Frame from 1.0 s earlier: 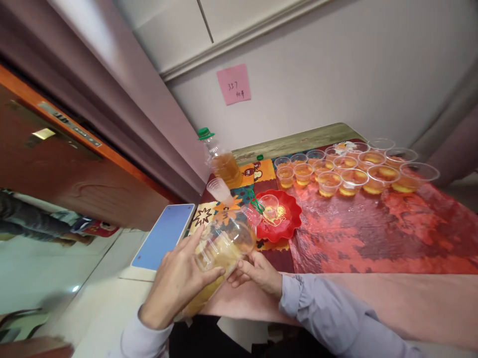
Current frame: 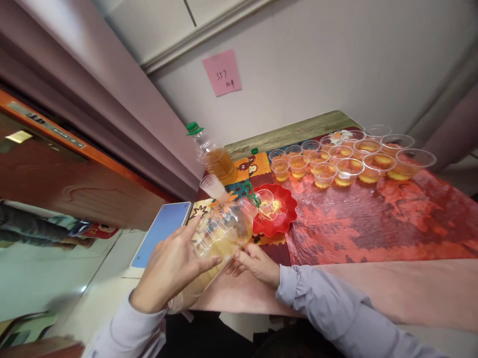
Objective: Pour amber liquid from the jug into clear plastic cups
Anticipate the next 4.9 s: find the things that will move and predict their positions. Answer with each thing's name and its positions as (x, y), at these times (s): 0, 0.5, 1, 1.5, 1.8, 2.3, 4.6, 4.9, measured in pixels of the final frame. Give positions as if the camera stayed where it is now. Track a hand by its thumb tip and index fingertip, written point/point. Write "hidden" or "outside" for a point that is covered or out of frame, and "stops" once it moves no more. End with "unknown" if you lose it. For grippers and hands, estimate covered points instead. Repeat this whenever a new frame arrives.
open clear plastic jug with green handle: (218, 242) (218, 239) (219, 239) (218, 240) (218, 240) (218, 241) hidden (185, 267)
right hand: (232, 252)/(224, 258) (234, 250)/(225, 259) (233, 250)/(225, 258) (233, 251)/(225, 260) (233, 251)/(225, 260) (232, 251)/(225, 257) (289, 222)/(294, 218) (289, 220)/(296, 220)

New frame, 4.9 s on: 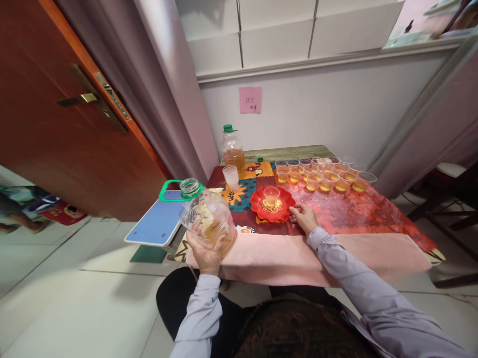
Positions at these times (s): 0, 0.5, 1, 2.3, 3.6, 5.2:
small clear plastic cup: (271, 197) (271, 197) (269, 195) hidden hidden (299, 181)
small clear plastic cup: hidden hidden hidden hidden (229, 177) (268, 197)
right hand: (287, 206)/(292, 208) (290, 199)/(296, 196) (264, 198)/(268, 185) unknown

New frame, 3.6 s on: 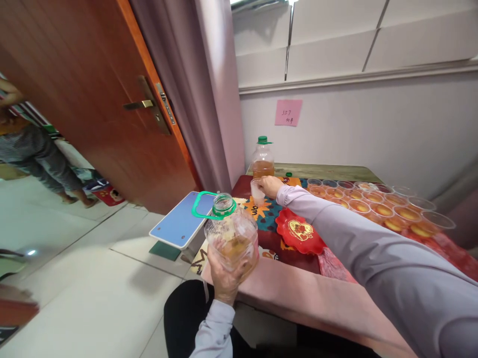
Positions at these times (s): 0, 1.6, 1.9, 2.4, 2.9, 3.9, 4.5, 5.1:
open clear plastic jug with green handle: (232, 237) hidden (260, 237) (261, 242) (263, 241) (267, 232) stops
small clear plastic cup: (257, 188) (300, 218) stops
right hand: (260, 186)/(260, 188) (313, 223)/(307, 216) (280, 263)/(275, 242) (277, 261)/(272, 255) (281, 254)/(270, 257) (287, 253)/(271, 252) stops

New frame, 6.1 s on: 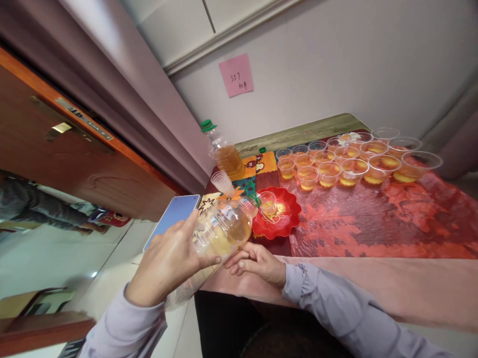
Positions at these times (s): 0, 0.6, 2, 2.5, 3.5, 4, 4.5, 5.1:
open clear plastic jug with green handle: (217, 237) (217, 237) (199, 241) (201, 238) hidden hidden (199, 238) (199, 238)
small clear plastic cup: (267, 204) (267, 204) (267, 204) (267, 204) (266, 204) (267, 192) (286, 174) (287, 175)
left hand: (217, 250)/(196, 213) (218, 251)/(197, 213) (215, 252)/(183, 244) (215, 255)/(186, 242) unknown
right hand: (236, 266)/(227, 256) (236, 268)/(227, 256) (233, 288)/(224, 276) (276, 239)/(274, 234) (262, 208)/(266, 190) (264, 192)/(269, 171) (284, 176)/(293, 156) (283, 180)/(293, 159)

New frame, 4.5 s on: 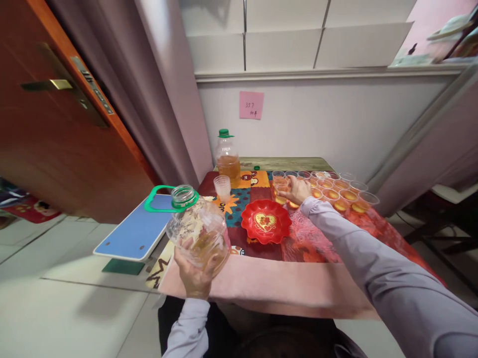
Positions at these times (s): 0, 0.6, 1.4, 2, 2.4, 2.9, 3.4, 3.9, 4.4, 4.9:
open clear plastic jug with green handle: (198, 234) (198, 234) (201, 236) (202, 234) (201, 235) (200, 236) (199, 235) (210, 234) (222, 245) (218, 255)
small clear plastic cup: hidden hidden (221, 184) (222, 185) (233, 162) (265, 215) stops
left hand: (217, 252)/(181, 237) (215, 253)/(180, 238) (215, 256)/(181, 242) (215, 257)/(180, 241) (216, 256)/(181, 241) (217, 253)/(182, 240) (216, 252)/(182, 239) (218, 260)/(184, 238) (225, 268)/(197, 234) (216, 273)/(195, 232)
right hand: (279, 192)/(287, 177) (277, 195)/(286, 180) (233, 187)/(229, 183) (223, 186)/(223, 186) (237, 171)/(236, 173) (269, 219)/(268, 222) (270, 219)/(264, 216) (233, 265)/(236, 252) (236, 266)/(235, 241) (233, 266)/(227, 257)

